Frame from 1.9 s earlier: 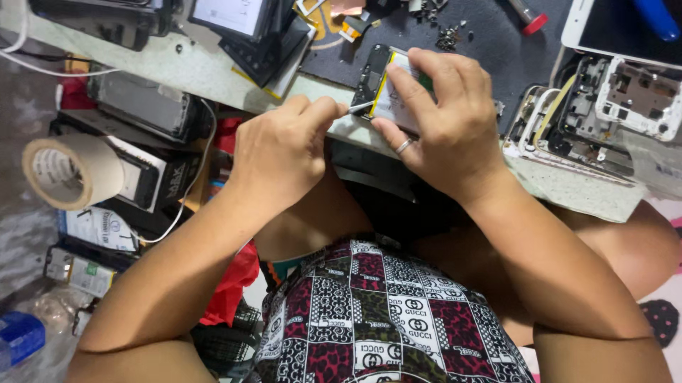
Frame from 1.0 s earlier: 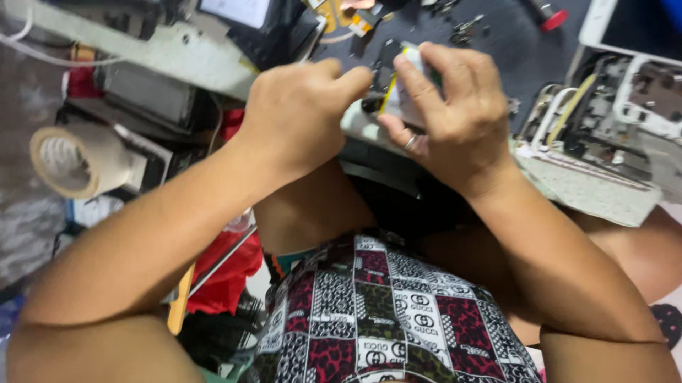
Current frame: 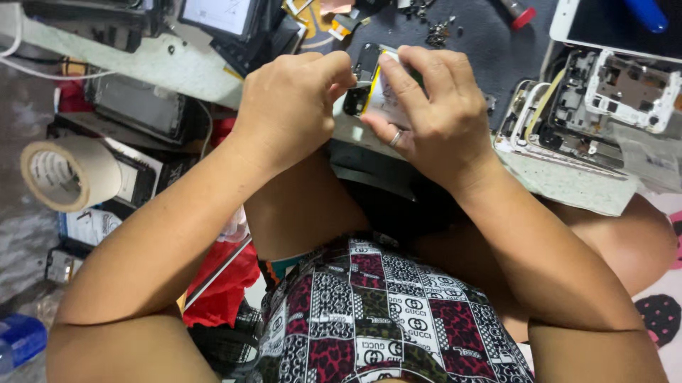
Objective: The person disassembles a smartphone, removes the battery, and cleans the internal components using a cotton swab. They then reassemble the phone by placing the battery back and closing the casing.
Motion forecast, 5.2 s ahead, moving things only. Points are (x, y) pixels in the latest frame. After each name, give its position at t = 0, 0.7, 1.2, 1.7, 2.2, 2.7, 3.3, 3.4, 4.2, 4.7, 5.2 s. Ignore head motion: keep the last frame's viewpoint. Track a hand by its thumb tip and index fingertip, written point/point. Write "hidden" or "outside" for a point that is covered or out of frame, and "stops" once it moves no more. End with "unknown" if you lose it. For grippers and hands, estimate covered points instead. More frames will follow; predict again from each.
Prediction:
thin metal pry tool: (358, 84) (351, 76) (353, 85) (355, 93) (345, 114) (346, 117) (350, 121) (353, 121) (356, 128) (354, 117) (361, 111)
left hand: (344, 87)/(345, 82) (324, 77)/(333, 71) (344, 69)/(346, 60) (334, 100)/(343, 87) (317, 127)/(333, 114) (316, 143)/(329, 127) (321, 148)/(328, 138) (326, 148)/(333, 136) (328, 155)/(344, 132) (324, 148)/(331, 137) (342, 133)/(353, 115)
right hand: (371, 113)/(385, 52) (371, 117)/(400, 59) (374, 118)/(404, 61) (363, 113)/(400, 56) (361, 116)/(386, 76) (383, 119)/(388, 78) (381, 110)/(388, 79) (380, 115)/(387, 76) (381, 129)/(388, 65) (389, 132)/(377, 59) (388, 129)/(376, 56)

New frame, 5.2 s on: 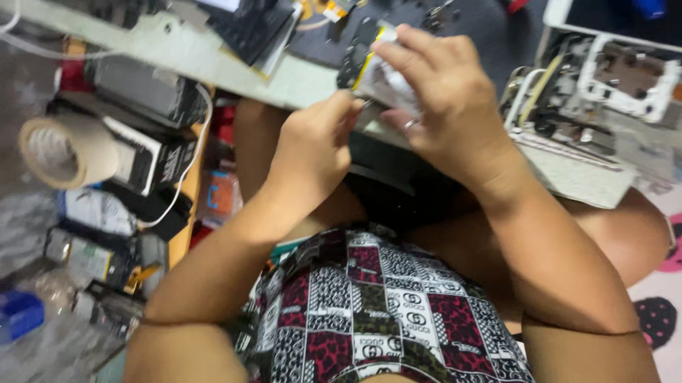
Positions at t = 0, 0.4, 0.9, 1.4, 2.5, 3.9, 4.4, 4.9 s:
opened smartphone with silver battery: (394, 77) (401, 81) (392, 66) (398, 70) (407, 73) (439, 64) (447, 67) (467, 74)
thin metal pry tool: (362, 105) (357, 105) (349, 104) (341, 103) (290, 74) (399, 124) (390, 132) (447, 139)
left hand: (343, 128)/(354, 110) (352, 114)/(353, 103) (383, 109)/(369, 100) (328, 122)/(323, 100) (377, 97)/(382, 62) (421, 90)/(414, 69) (425, 102)/(420, 68) (457, 118)/(439, 58)
right hand: (390, 124)/(378, 48) (392, 123)/(381, 43) (399, 106)/(386, 32) (392, 113)/(389, 27) (397, 124)/(443, 8) (423, 58)/outside (435, 70)/outside (419, 137)/(511, 19)

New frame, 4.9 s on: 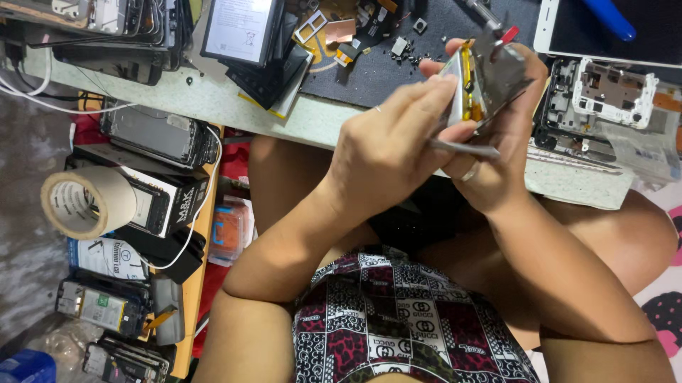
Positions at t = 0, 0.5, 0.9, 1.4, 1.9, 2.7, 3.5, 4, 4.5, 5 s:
opened smartphone with silver battery: (472, 90) (457, 87) (453, 88) (463, 88) (471, 68) (523, 43) (447, 58) (463, 59) (458, 65) (458, 74)
thin metal pry tool: (458, 147) (470, 119) (462, 70) (458, 95) (456, 78) (456, 130) (454, 106) (453, 92) (443, 99) (442, 107)
left hand: (466, 128)/(447, 78) (453, 125)/(443, 91) (449, 120)/(452, 51) (450, 116)/(456, 76) (457, 99)/(463, 62) (475, 135)/(480, 60) (433, 110)/(454, 21) (422, 114)/(467, 23) (418, 116)/(471, 31) (414, 114)/(472, 36)
right hand: (435, 146)/(505, 43) (434, 114)/(468, 60) (427, 119)/(469, 64) (430, 111)/(468, 65) (435, 82)/(466, 23) (519, 87)/outside (431, 118)/outside (422, 99)/outside (430, 112)/outside (435, 120)/outside

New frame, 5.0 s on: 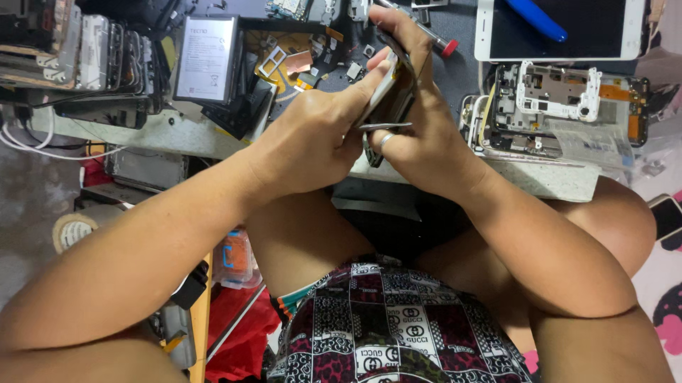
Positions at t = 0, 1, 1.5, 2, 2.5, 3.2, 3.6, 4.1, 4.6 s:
opened smartphone with silver battery: (389, 96) (398, 70) (387, 72) (388, 84) (397, 131) (368, 96) (367, 103) (367, 100) (365, 109)
thin metal pry tool: (382, 127) (373, 108) (425, 147) (436, 165) (339, 107) (301, 107) (291, 126) (313, 135) (314, 127)
left hand: (362, 135)/(390, 63) (377, 118)/(376, 77) (387, 118)/(394, 77) (399, 128)/(398, 88) (372, 114)/(370, 107) (337, 113)/(332, 114) (304, 135)/(305, 121) (306, 147)/(306, 131) (299, 143)/(302, 131)
right hand: (380, 138)/(388, 27) (432, 53)/(375, 48) (409, 64)/outside (451, 15)/outside (418, 0)/(389, 37) (381, 145)/(376, 75) (380, 146)/(369, 77) (371, 142)/(377, 72) (370, 150)/(367, 81)

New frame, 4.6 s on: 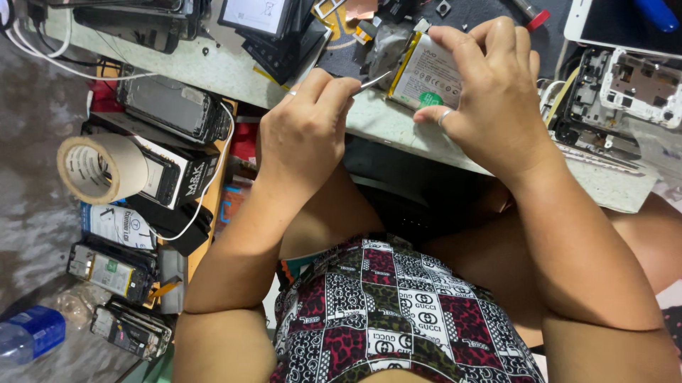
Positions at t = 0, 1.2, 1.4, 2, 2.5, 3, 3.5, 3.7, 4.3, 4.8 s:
opened smartphone with silver battery: (426, 74) (418, 106) (414, 110) (417, 97) (445, 100) (442, 123) (456, 86) (448, 82) (470, 70) (434, 98)
thin metal pry tool: (369, 83) (365, 102) (370, 98) (382, 81) (342, 91) (299, 100) (324, 65) (334, 51) (364, 9) (367, 45)
left hand: (348, 98)/(355, 85) (348, 105)/(351, 102) (349, 96)/(351, 99) (346, 95)/(348, 80) (352, 117)/(358, 99) (354, 114)/(360, 101) (399, 85)/(384, 64) (410, 56)/(394, 41) (428, 84)/(413, 66) (361, 65)/(357, 58)
right hand: (418, 122)/(439, 41) (422, 129)/(395, 59) (432, 135)/(407, 70) (429, 115)/(425, 78) (439, 125)/(413, 108) (428, 155)/(410, 143) (431, 123)/(422, 100) (430, 114)/(423, 88) (432, 109)/(432, 76) (425, 116)/(470, 47)

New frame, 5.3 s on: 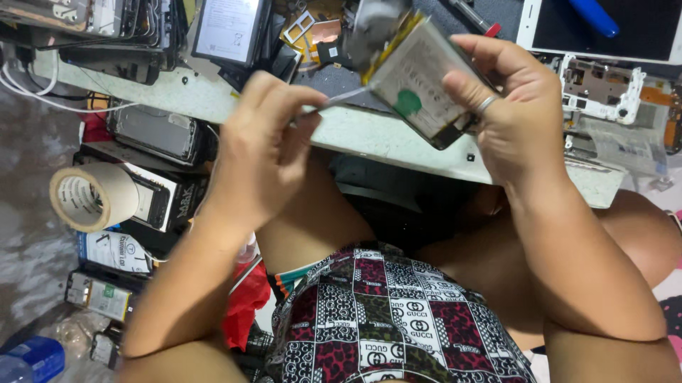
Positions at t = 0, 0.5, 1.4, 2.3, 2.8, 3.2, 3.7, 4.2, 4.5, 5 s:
opened smartphone with silver battery: (421, 79) (422, 87) (464, 68) (488, 66) (490, 71) (475, 74) (474, 78) (454, 81) (454, 69) (475, 58)
thin metal pry tool: (335, 100) (370, 98) (381, 121) (408, 113) (403, 114) (401, 113) (399, 108) (394, 111) (393, 100) (392, 95)
left hand: (320, 118)/(318, 108) (384, 109)/(382, 128) (344, 135)/(364, 111) (372, 141)/(389, 97) (375, 142)/(396, 107) (386, 130)/(394, 106) (384, 130)/(393, 102) (369, 129)/(393, 108) (372, 113)/(386, 108) (355, 125)/(372, 103)
right hand: (446, 78)/(449, 42) (496, 48)/(424, 42) (547, 28)/(451, 17) (591, 36)/(479, 17) (618, 36)/outside (603, 48)/(450, 30) (576, 65)/(443, 42) (529, 65)/(438, 72) (531, 36)/(446, 48) (559, 14)/(465, 13)

